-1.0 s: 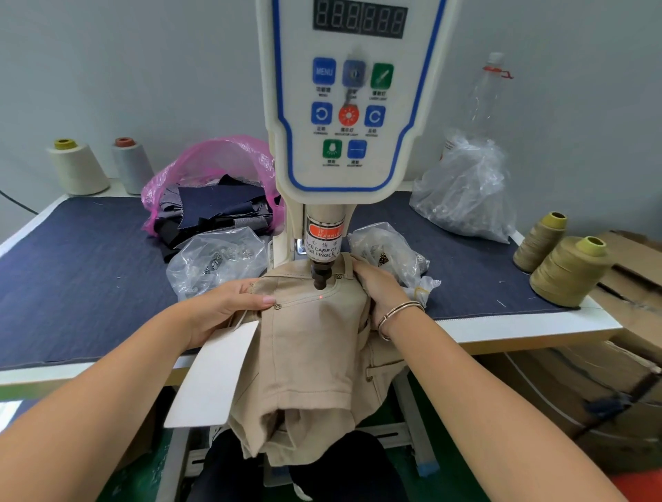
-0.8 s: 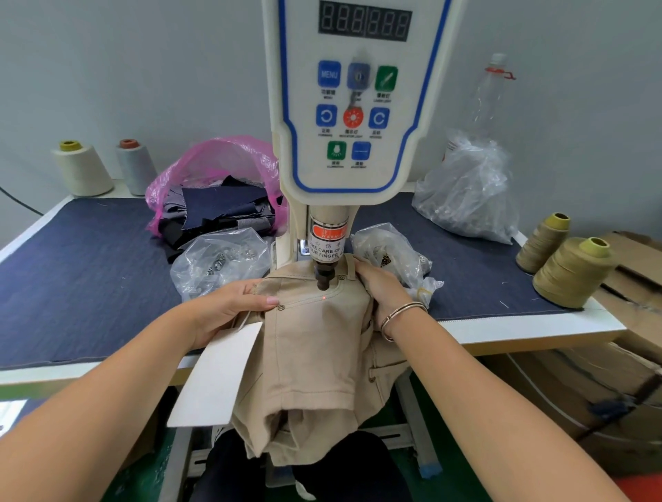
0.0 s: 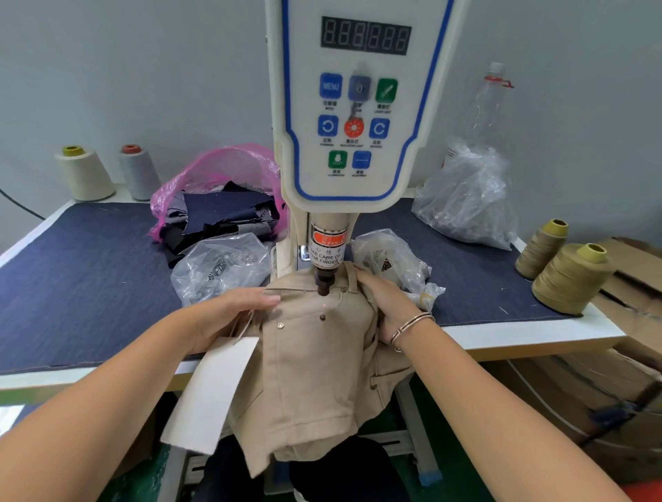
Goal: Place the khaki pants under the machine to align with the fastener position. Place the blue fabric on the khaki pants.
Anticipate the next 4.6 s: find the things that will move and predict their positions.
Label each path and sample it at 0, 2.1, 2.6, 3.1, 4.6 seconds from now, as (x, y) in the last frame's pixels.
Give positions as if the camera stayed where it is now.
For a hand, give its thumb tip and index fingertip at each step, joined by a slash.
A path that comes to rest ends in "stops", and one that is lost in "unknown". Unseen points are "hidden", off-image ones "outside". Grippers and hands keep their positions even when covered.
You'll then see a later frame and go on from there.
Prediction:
khaki pants: (310, 373) (341, 430) hidden (62, 377) (69, 326)
left hand: (284, 305)/(285, 311) (282, 338)/(306, 304) (259, 284)/(253, 294) (161, 195)/(188, 202) (93, 299)/(88, 268)
right hand: (343, 270)/(335, 272) (303, 261)/(293, 266) (204, 332)/(181, 270) (206, 304)/(209, 287) (206, 216)/(203, 206)

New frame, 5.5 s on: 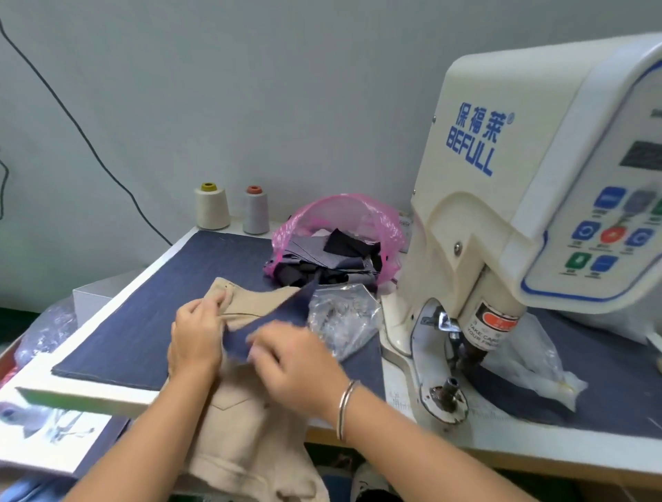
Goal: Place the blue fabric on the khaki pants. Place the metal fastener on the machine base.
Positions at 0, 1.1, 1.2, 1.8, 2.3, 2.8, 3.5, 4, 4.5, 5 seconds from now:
blue fabric piece: (274, 321) (269, 364) stops
silver metal fastener: hidden hidden hidden hidden (323, 305) (456, 381) (461, 382) (447, 372) (454, 376) (449, 380)
left hand: (216, 295)/(223, 302) (241, 329)/(251, 322) (238, 333)/(250, 322) (239, 332)/(250, 322) (244, 331)/(249, 322) (335, 346)/(341, 328) (454, 388)/(461, 385) (442, 372)/(450, 376) (454, 377)/(454, 378) (434, 362)/(442, 361)
right hand: (258, 346)/(257, 352) (333, 308)/(333, 305) (333, 310)/(332, 306) (330, 309)/(325, 302) (323, 304)/(322, 309) (454, 381)/(455, 394) (456, 382)/(457, 394) (494, 394)/(482, 387) (543, 425)/(526, 416) (556, 419)/(541, 408)

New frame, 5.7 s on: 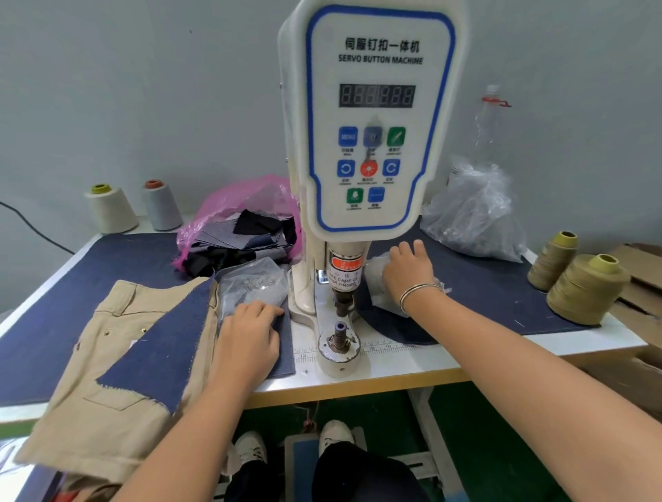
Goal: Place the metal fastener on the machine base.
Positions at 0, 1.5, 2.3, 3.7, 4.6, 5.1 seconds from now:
khaki pants: (124, 393) (124, 393) (124, 393) (124, 393) (130, 397) (139, 312)
blue fabric piece: (165, 352) (165, 352) (165, 352) (165, 352) (154, 359) (217, 291)
bronze fastener cap: hidden (365, 302) (343, 313) hidden hidden hidden
left hand: (268, 329)/(279, 313) (268, 329)/(279, 313) (266, 331)/(277, 315) (237, 303)/(244, 282) (96, 346)/(64, 347) (167, 243)/(179, 229)
right hand: (392, 271)/(391, 268) (368, 296)/(365, 297) (344, 313)/(346, 303) (340, 346)/(348, 320) (176, 334)/(191, 334) (224, 256)/(212, 245)

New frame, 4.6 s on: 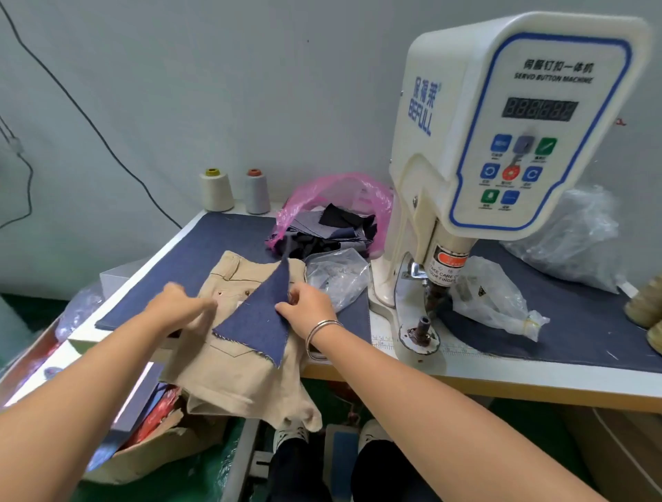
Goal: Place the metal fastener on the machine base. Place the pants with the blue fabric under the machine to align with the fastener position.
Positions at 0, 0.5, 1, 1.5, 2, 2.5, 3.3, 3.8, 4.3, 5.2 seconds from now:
khaki pants: (236, 347) (262, 277) (279, 260) (273, 265) (275, 254) (274, 293) (249, 246) (337, 406) (388, 397) (375, 384)
blue fabric piece: (261, 319) (325, 272) (267, 294) (255, 310) (257, 310) (248, 293) (222, 157) (362, 343) (385, 336) (364, 333)
left hand: (210, 301)/(184, 297) (281, 223)/(294, 212) (226, 290)/(217, 318) (206, 262)/(224, 282) (235, 264)/(238, 259) (232, 249)/(245, 232) (172, 135)/(171, 135) (340, 321)/(332, 324) (360, 320)/(343, 323) (336, 316)/(340, 314)
right hand: (274, 303)/(287, 305) (329, 240)/(322, 229) (249, 262)/(240, 257) (241, 283)/(241, 289) (236, 268)/(226, 260) (240, 233)/(181, 211) (263, 123)/(266, 128) (441, 333)/(456, 359) (456, 314)/(450, 325) (446, 315)/(433, 322)

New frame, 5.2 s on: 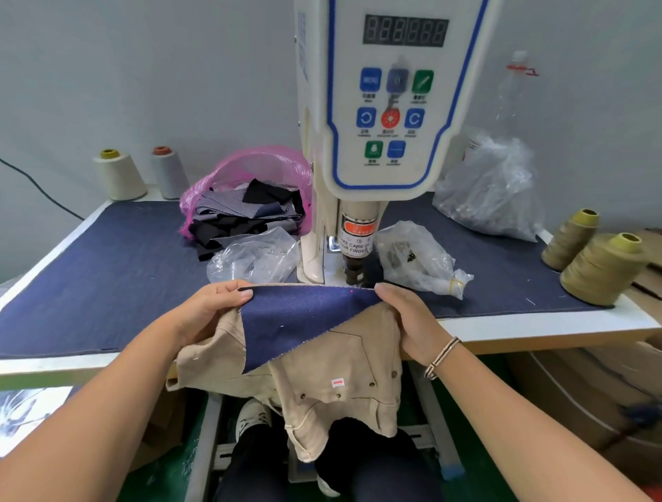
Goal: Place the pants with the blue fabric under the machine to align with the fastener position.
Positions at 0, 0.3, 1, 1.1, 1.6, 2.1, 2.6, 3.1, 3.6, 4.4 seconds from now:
khaki pants: (305, 367) (308, 368) (305, 368) (306, 368) (304, 367) (301, 367) (301, 366) (303, 369) (327, 370) (327, 374)
blue fabric piece: (293, 316) (294, 314) (287, 312) (288, 313) (290, 310) (284, 307) (284, 307) (292, 312) (326, 314) (326, 317)
bronze fastener cap: hidden hidden hidden hidden hidden hidden hidden (356, 303) (382, 302) (382, 308)
left hand: (257, 302)/(263, 300) (260, 296)/(266, 300) (248, 289)/(260, 292) (247, 288)/(258, 293) (256, 283)/(261, 293) (248, 281)/(257, 286) (248, 282)/(256, 286) (258, 284)/(257, 292) (288, 283)/(286, 292) (291, 286)/(283, 296)
right hand: (370, 286)/(360, 294) (371, 282)/(363, 294) (365, 281)/(355, 295) (367, 282)/(357, 295) (375, 289)/(383, 304) (371, 287)/(371, 301) (371, 288)/(370, 300) (378, 298)/(391, 313) (422, 246)/(417, 247) (405, 252)/(402, 244)

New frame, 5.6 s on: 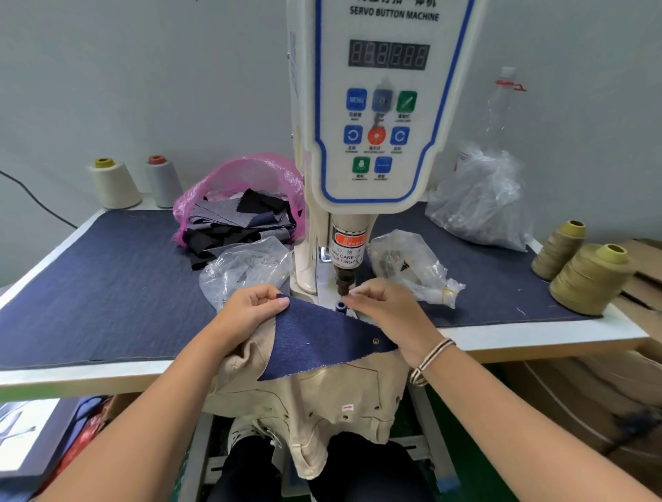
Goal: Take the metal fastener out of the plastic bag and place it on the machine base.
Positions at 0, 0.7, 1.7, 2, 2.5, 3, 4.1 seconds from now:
khaki pants: (310, 393) (311, 395) (296, 404) (289, 401) stops
blue fabric piece: (313, 336) (311, 336) (351, 333) (295, 352) (288, 360) stops
left hand: (288, 299)/(283, 310) (289, 298)/(282, 311) (263, 309)/(274, 303) (272, 306)/(280, 305) (272, 305)/(278, 307) (270, 310)/(276, 315) (277, 315)/(271, 324)
right hand: (340, 295)/(341, 302) (345, 297)/(338, 297) (246, 301)/(232, 298) (248, 272)/(242, 268) (248, 262)/(243, 257) (253, 265)/(248, 259) (259, 258)/(248, 262)

